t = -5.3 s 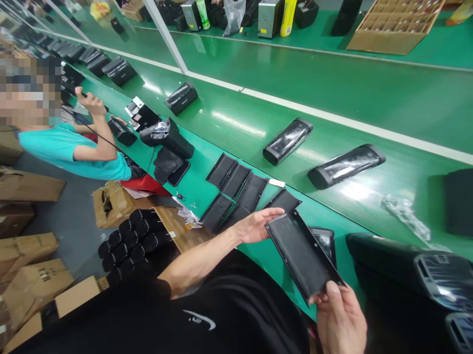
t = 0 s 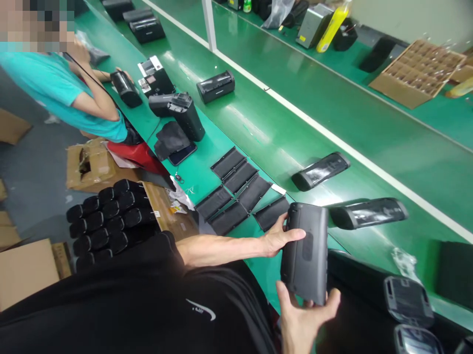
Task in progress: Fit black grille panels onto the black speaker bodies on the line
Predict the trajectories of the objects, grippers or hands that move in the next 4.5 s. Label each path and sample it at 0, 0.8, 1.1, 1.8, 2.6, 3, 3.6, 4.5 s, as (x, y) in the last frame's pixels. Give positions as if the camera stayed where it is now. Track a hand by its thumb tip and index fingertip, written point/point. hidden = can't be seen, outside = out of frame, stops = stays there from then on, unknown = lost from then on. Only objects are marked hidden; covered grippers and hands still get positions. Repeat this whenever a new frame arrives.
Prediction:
black speaker body: (306, 252) (294, 288) (290, 289) (335, 297) (296, 302) (293, 299) (293, 295) (293, 290)
left hand: (305, 235)/(295, 214) (276, 260)/(289, 235) (271, 266)/(283, 235) (281, 248)/(292, 245) (270, 276)/(286, 244) (270, 273)/(280, 245) (274, 267)/(278, 246) (274, 273)/(276, 242)
right hand: (285, 279)/(341, 289) (297, 325)/(316, 312) (294, 323)/(312, 309) (296, 294)/(322, 277) (302, 337)/(318, 321) (306, 329)/(313, 315) (304, 326)/(316, 308) (299, 315)/(313, 306)

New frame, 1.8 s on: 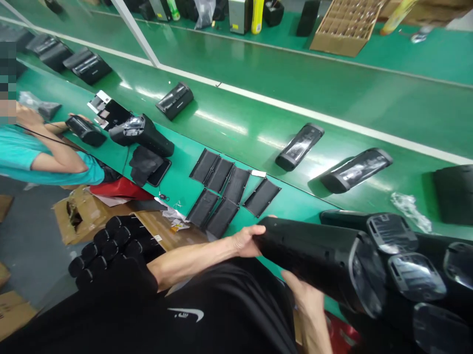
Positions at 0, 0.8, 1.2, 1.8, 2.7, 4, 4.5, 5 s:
black curved grille panel: hidden hidden hidden hidden hidden (288, 107) (293, 123) (293, 123)
black speaker body: (318, 258) (287, 273) (286, 271) (286, 268) (285, 263) (286, 111) (291, 128) (291, 128)
black speaker body: (356, 170) (356, 170) (356, 170) (356, 170) (356, 170) hidden hidden outside
black speaker body: (299, 147) (299, 147) (299, 147) (299, 147) (299, 147) (299, 147) (348, 135) hidden
left hand: (262, 230)/(278, 224) (257, 259)/(271, 225) (258, 257)/(268, 227) (261, 249)/(266, 229) (263, 255)/(264, 226) (300, 131)/(292, 116) (326, 166)/(321, 146) outside
right hand: (287, 268)/(312, 243) (303, 306)/(320, 286) (305, 297)/(314, 282) (303, 295)/(316, 274) (297, 286)/(314, 274) unknown

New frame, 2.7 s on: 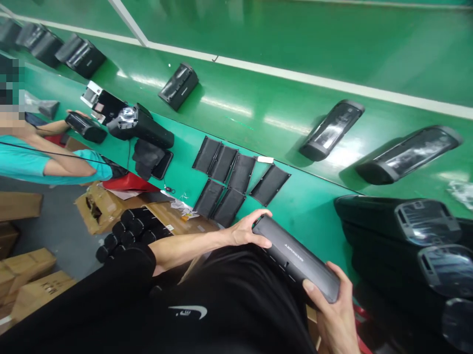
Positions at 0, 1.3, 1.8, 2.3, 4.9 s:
black curved grille panel: hidden (298, 73) (306, 95) stops
black speaker body: (296, 258) (296, 80) (303, 101) stops
black speaker body: (332, 130) (332, 130) (348, 119) outside hidden
black curved grille panel: (270, 184) (270, 184) (270, 184) (270, 184) (284, 213)
left hand: (272, 247)/(272, 216) (314, 105)/(303, 87) (345, 145)/(339, 122) outside (243, 173)/(244, 177)

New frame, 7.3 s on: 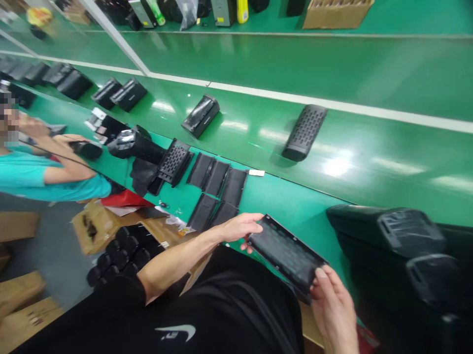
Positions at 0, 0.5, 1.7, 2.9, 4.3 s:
black speaker body: hidden hidden (299, 288) (281, 251) (282, 251)
black curved grille panel: (287, 256) (293, 233) (269, 263) hidden hidden
left hand: (262, 228)/(267, 221) (271, 247)/(303, 217) (266, 269)/(301, 237) (275, 237)/(287, 221) (265, 236)/(275, 206)
right hand: (314, 266)/(317, 267) (378, 311)/(379, 310) (286, 277)/(356, 244) (271, 280)/(335, 271) (280, 298)/(313, 248)

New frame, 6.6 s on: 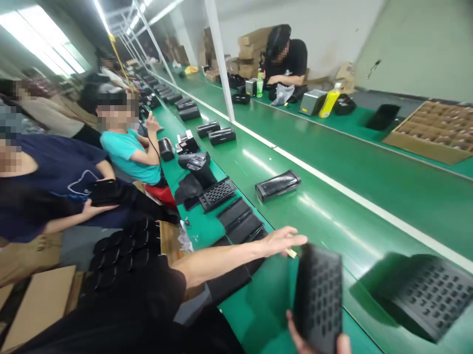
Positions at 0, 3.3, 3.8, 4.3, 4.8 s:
black speaker body: (278, 186) (301, 313) (306, 319) (312, 325) (312, 325)
black curved grille panel: (246, 236) (246, 236) (246, 236) (246, 240) (271, 338)
left hand: (302, 239)/(294, 231) outside/(287, 297) (240, 247)/(240, 249) (228, 255)/(228, 252) (263, 280)/(272, 276)

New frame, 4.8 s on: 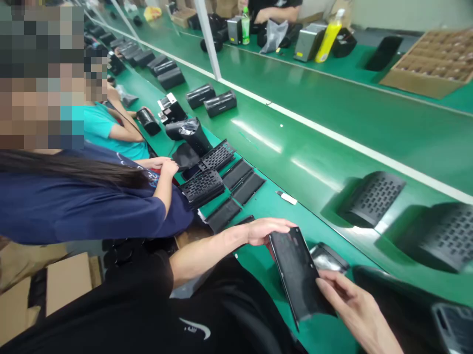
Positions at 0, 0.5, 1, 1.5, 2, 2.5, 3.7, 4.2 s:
black curved grille panel: (299, 275) (319, 304) (319, 317) (317, 316) (316, 309) (323, 304) (314, 287) (310, 274)
left hand: (292, 231)/(297, 229) (307, 263)/(301, 257) (316, 281)/(305, 266) (314, 282)/(307, 278) (308, 272)/(307, 265) (303, 276)/(297, 262) (299, 248)/(293, 251) (292, 238)/(284, 244)
right hand: (319, 282)/(318, 278) (344, 317)/(335, 309) (345, 320)/(335, 312) (340, 317)/(332, 307) (340, 316)/(334, 308) (346, 321)/(346, 313) (338, 306)/(343, 309) (342, 300)/(340, 305)

